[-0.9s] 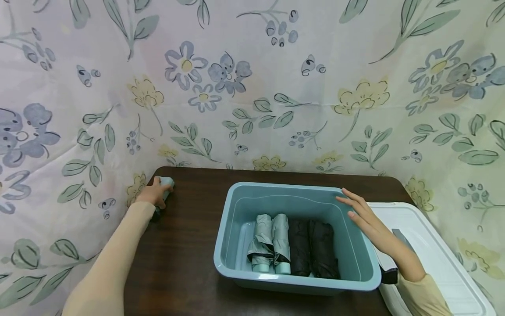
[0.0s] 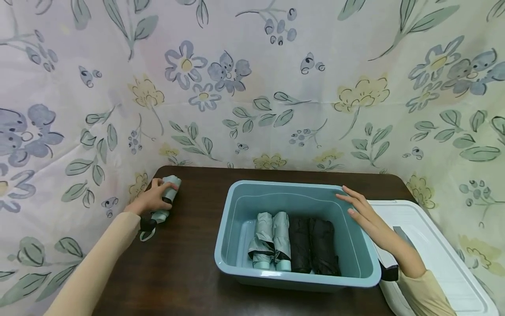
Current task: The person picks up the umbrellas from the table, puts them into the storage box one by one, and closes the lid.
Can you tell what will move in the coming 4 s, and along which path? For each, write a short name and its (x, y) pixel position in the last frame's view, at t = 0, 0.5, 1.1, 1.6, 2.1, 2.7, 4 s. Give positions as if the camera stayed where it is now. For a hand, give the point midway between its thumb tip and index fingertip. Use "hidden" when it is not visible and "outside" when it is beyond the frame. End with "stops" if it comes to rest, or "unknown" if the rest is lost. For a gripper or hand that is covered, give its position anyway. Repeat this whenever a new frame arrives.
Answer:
light blue folded umbrella: (166, 197) (174, 196) (178, 192) (185, 192) (195, 189) (210, 187) (247, 214)
left hand: (172, 198) (180, 196) (180, 190) (186, 184) (194, 180) (209, 176) (254, 205)

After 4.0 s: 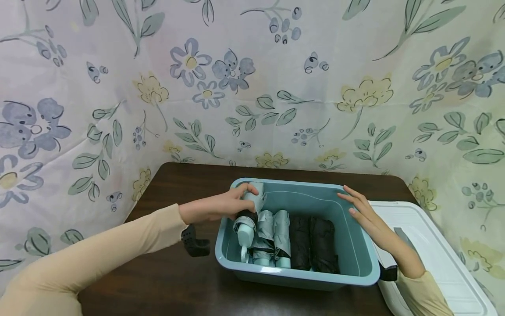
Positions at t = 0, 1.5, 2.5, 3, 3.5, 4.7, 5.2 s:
light blue folded umbrella: (249, 211) (247, 235) stops
left hand: (256, 202) (258, 224) (264, 217) (263, 211) (257, 203) (238, 206) (234, 207)
right hand: (345, 203) (344, 203) (345, 202) (344, 204) (349, 205) (400, 214) (399, 233)

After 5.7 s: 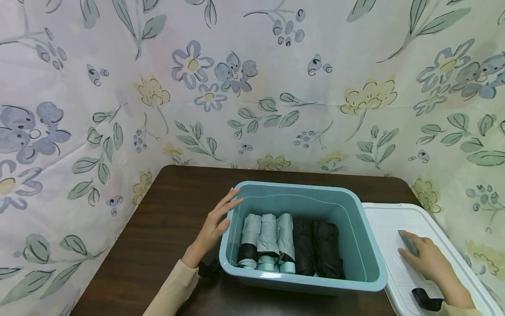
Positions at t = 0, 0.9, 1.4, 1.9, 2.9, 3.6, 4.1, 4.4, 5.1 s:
white box lid with gray handle: (417, 255) (416, 250) (418, 239) (417, 224) (409, 211) (391, 210) (375, 209) (364, 213) (343, 211)
right hand: (405, 242) (409, 240) (413, 230) (413, 215) (400, 202) (379, 207) (362, 208) (349, 213) (327, 213)

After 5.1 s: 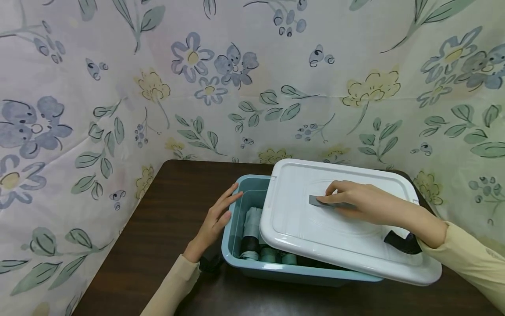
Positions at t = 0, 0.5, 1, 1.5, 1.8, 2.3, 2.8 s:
white box lid with gray handle: (344, 205) (322, 209) (306, 211) (301, 215) stops
right hand: (329, 207) (307, 212) (292, 215) (287, 219) (295, 215) (340, 210) (355, 214)

